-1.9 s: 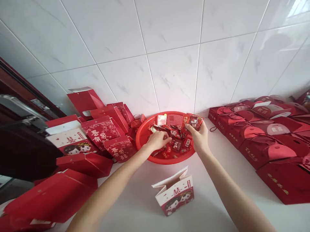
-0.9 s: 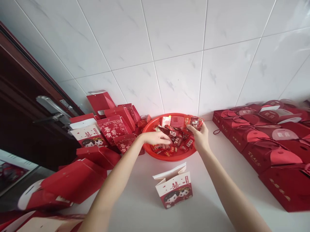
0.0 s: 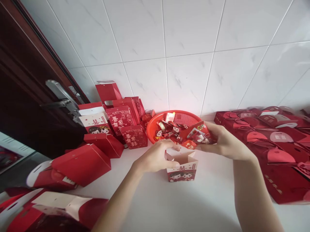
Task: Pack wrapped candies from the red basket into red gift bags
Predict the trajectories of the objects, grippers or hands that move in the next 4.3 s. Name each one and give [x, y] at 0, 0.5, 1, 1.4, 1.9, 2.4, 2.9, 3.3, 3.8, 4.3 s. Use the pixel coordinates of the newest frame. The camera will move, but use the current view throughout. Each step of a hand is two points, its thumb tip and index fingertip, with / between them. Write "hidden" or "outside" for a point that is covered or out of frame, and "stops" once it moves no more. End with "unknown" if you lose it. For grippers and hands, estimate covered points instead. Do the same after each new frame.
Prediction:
gift bag with cartoon couple: [182, 166] [182, 166] [182, 167] [183, 168] [182, 169] [181, 168] [182, 165] [180, 163] [184, 154] [182, 155]
handful of red wrapped candies: [200, 135] [188, 144] [186, 146] [181, 145] [182, 154] hidden hidden hidden hidden hidden
left hand: [180, 166]/[183, 150] [181, 170]/[183, 146] [181, 170]/[183, 147] [181, 170]/[183, 145] [181, 172]/[183, 146] [181, 170]/[182, 147] [177, 152]/[185, 143] [171, 155]/[176, 148] [168, 137]/[171, 132] [166, 137]/[172, 137]
right hand: [193, 146]/[188, 135] [187, 155]/[184, 149] [183, 155]/[181, 147] [181, 148]/[180, 145] [183, 154]/[177, 155] [186, 151]/[179, 158] [193, 152]/[186, 142] [191, 146]/[191, 153] [192, 130]/[184, 129] [188, 133]/[186, 133]

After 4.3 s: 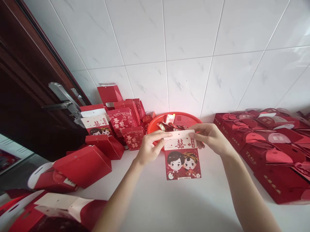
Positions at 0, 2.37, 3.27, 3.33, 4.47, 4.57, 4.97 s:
red floral gift bag: [134, 138] [134, 138] [145, 142] [149, 147] [178, 176] stops
left hand: [167, 138]/[173, 138] [149, 128]/[150, 125] [140, 148]/[136, 151] [142, 155]/[138, 159] [173, 167]/[179, 165] [172, 156]/[176, 155] [165, 149]/[170, 141]

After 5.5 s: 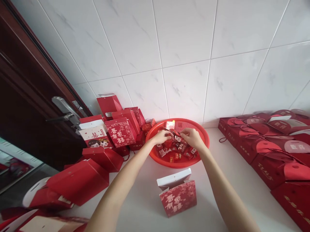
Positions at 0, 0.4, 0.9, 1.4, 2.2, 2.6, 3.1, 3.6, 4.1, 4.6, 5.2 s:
handful of red and white wrapped candies: [177, 136] [179, 136] [177, 136] [179, 136] [181, 134] [184, 131] [184, 131] [183, 131] [185, 132] [182, 135] [188, 129]
left hand: [172, 139]/[173, 139] [174, 131]/[177, 130] [171, 138]/[173, 138] [172, 164]/[171, 156] [179, 139]/[182, 131] [174, 145]/[177, 144] [169, 141]/[167, 140] [172, 144]/[170, 143] [180, 138]/[180, 133] [182, 140]/[181, 138] [174, 127]/[177, 130]
right hand: [182, 134]/[180, 136] [178, 136]/[179, 135] [180, 136]/[180, 133] [181, 135]/[182, 131] [182, 135]/[182, 135] [186, 132]/[187, 132] [186, 131]/[188, 132] [186, 131]/[186, 133] [185, 130]/[186, 131] [180, 135]/[182, 135] [187, 128]/[190, 130]

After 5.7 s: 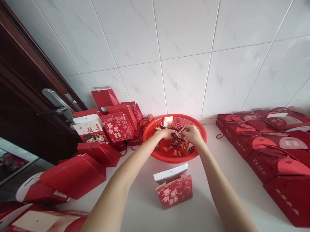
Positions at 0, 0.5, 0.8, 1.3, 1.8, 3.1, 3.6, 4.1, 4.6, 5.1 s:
handful of red and white wrapped candies: [182, 131] [189, 125] [190, 124] [191, 124] [187, 126] [193, 124] [193, 125] [192, 125] [190, 127] [190, 127]
left hand: [176, 134]/[175, 133] [171, 137]/[169, 138] [176, 136]/[176, 135] [180, 129]/[180, 129] [180, 121]/[182, 123] [177, 125]/[175, 133] [177, 130]/[179, 120] [178, 129]/[179, 126] [177, 128]/[181, 130] [171, 124]/[175, 124]
right hand: [183, 133]/[183, 134] [189, 123]/[188, 124] [189, 122]/[189, 123] [191, 119]/[191, 122] [186, 123]/[187, 126] [192, 120]/[192, 122] [192, 120]/[191, 122] [192, 120]/[192, 122] [187, 121]/[188, 123] [187, 121]/[189, 123]

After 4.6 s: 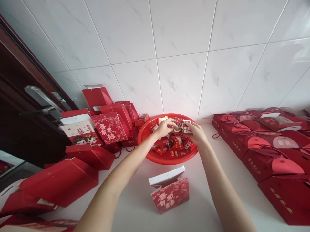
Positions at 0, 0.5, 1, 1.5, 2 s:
left hand: [174, 128]/[178, 130] [167, 125]/[172, 124] [172, 142]/[177, 143] [176, 153]/[183, 148] [165, 143]/[167, 142]

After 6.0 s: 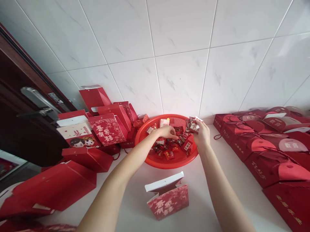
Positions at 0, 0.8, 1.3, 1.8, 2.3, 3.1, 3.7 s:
handful of red and white wrapped candies: [193, 126] [193, 126] [193, 125] [193, 125] [193, 125] [190, 155] [192, 168]
right hand: [195, 120]/[195, 120] [195, 120]/[195, 120] [195, 119]/[195, 119] [195, 120]/[195, 120] [193, 119]/[194, 120] [183, 145]/[185, 142] [188, 169]/[197, 163]

